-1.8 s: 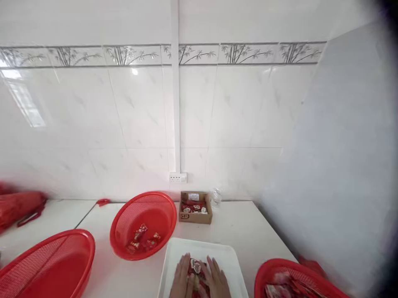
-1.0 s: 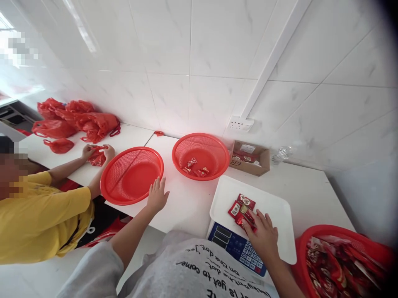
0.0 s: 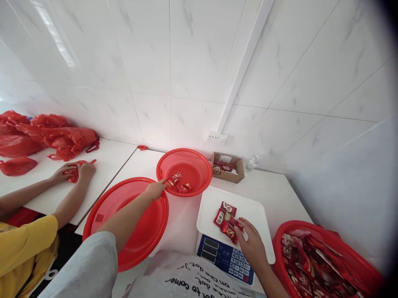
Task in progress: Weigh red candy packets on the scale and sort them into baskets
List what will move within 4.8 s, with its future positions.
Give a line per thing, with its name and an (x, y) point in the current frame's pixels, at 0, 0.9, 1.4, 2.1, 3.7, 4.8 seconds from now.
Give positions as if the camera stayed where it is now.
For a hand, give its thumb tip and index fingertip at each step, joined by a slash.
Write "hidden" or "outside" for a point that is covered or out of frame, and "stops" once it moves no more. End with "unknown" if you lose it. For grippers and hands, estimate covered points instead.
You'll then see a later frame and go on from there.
red plastic basket: (184, 172) (110, 159) (115, 157) stops
red plastic basket: (125, 222) (125, 222) (145, 200) (160, 179) stops
bunch of red candy packets: (226, 220) (226, 220) (226, 220) (229, 216) hidden (168, 182)
small red candy packet: hidden hidden hidden (237, 224) (237, 224) (186, 201)
left hand: (162, 195)/(169, 186) (124, 179)/(121, 170) (180, 219)/(181, 200) (232, 230)/(229, 206) unknown
right hand: (236, 227)/(235, 220) (231, 226)/(230, 221) (232, 225)/(230, 220) (266, 237)/(263, 230) (287, 249)/(285, 239) (219, 236)/(220, 215)

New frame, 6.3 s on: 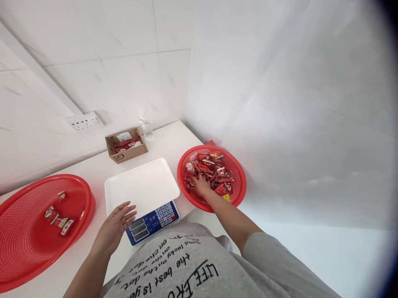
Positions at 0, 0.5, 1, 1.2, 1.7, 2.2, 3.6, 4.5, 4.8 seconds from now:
handful of red candy packets: (198, 179) (200, 179) (193, 174) (167, 181) (147, 189) (149, 189) (138, 195) stops
left hand: (129, 207)/(130, 202) (136, 207)/(137, 203) (147, 200)/(148, 199) (147, 196)/(151, 197) (130, 205)/(128, 202) (158, 196)/(154, 182) (139, 207)/(134, 198) (135, 213)/(130, 202) (135, 214)/(130, 203)
right hand: (192, 187)/(191, 175) (196, 181)/(195, 176) (190, 174)/(190, 169) (164, 180)/(163, 175) (154, 182)/(154, 178) (179, 173)/(179, 170) (189, 185)/(185, 181) (186, 184)/(186, 176) (187, 184)/(187, 184)

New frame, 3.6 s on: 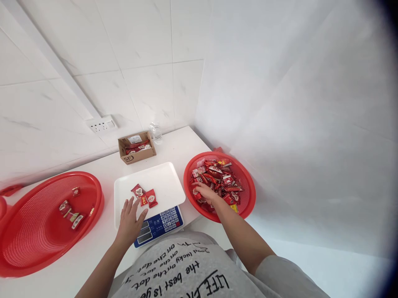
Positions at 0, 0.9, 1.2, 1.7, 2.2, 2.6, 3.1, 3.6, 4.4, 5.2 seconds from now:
small orange-red candy packet: hidden hidden (194, 189) (188, 189) (163, 212) (163, 212) (164, 194) (161, 190) stops
large red candy packet: hidden hidden hidden hidden hidden hidden hidden hidden (216, 178) (150, 176)
left hand: (145, 209)/(141, 199) (141, 214)/(137, 203) (141, 215)/(137, 204) (155, 212)/(155, 203) (160, 213)/(159, 217) (163, 214)/(162, 216) (150, 208)/(150, 203) (135, 209)/(143, 199) (137, 211)/(139, 202) (135, 211)/(137, 201)
right hand: (195, 191)/(191, 186) (192, 190)/(193, 182) (193, 190)/(193, 190) (187, 192)/(189, 188) (162, 214)/(166, 219) (163, 215)/(170, 221) (166, 200)/(164, 202) (197, 196)/(196, 191) (214, 184)/(212, 181) (163, 186)/(161, 176)

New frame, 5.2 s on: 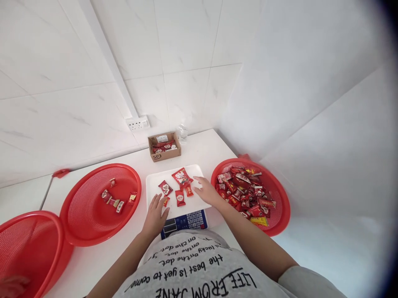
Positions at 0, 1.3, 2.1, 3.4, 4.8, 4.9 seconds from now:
large red candy packet: (182, 176) (177, 183) hidden hidden hidden hidden
left hand: (167, 207)/(167, 198) (182, 198)/(178, 182) (175, 204)/(174, 189) (176, 207)/(177, 185) (186, 190)/(184, 180) (186, 190)/(184, 178)
right hand: (194, 187)/(191, 177) (194, 192)/(191, 183) (184, 209)/(179, 198) (189, 202)/(182, 192) (218, 198)/(214, 191) (220, 200)/(216, 193)

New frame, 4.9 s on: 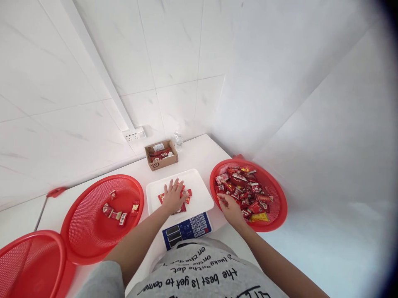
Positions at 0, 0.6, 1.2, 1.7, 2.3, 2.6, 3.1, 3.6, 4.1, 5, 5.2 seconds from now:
red plastic basket: (29, 269) (29, 269) (29, 269) (29, 269) (29, 269) (29, 269) (29, 269) outside outside (80, 282) (88, 248)
red plastic basket: (103, 219) (103, 219) (103, 219) (103, 219) (103, 219) (103, 219) (90, 204) (97, 200) (100, 197) (31, 226) (19, 226)
left hand: (187, 195)/(184, 184) (170, 197)/(166, 188) (150, 240)/(145, 227) (155, 245)/(149, 232) (142, 238)/(134, 229) (127, 235)/(128, 224) (109, 222)/(101, 215) (77, 248)/(66, 245) (99, 233)/(98, 225) (48, 251)/(40, 244) (46, 255)/(36, 248)
right hand: (221, 200)/(216, 195) (200, 206)/(195, 198) (169, 209)/(168, 192) (169, 205)/(166, 191) (185, 204)/(181, 194) (190, 205)/(189, 194) (186, 206)/(186, 195) (186, 204)/(185, 195) (185, 202)/(185, 194) stops

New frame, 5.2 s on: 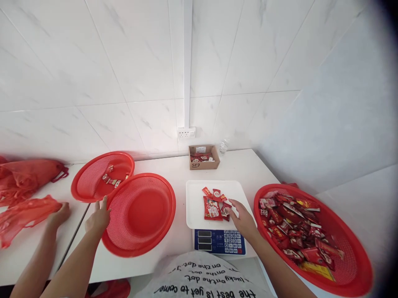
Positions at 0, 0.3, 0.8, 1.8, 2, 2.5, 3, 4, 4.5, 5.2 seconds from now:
red plastic basket: (138, 214) (149, 196) (151, 191) stops
handful of red candy packets: (215, 204) (215, 204) (215, 204) (210, 197) (187, 189) (156, 198) stops
left hand: (110, 205)/(104, 197) (121, 207)/(112, 197) (207, 214)/(203, 196) (207, 204)/(208, 194) (186, 196)/(187, 187) unknown
right hand: (228, 208)/(226, 200) (228, 208)/(227, 200) (222, 215)/(222, 200) (213, 204)/(208, 190) (193, 195)/(186, 182) (196, 196)/(192, 187) (267, 217)/(264, 209) (262, 214)/(261, 200) (268, 235)/(263, 217) (284, 215)/(284, 213)

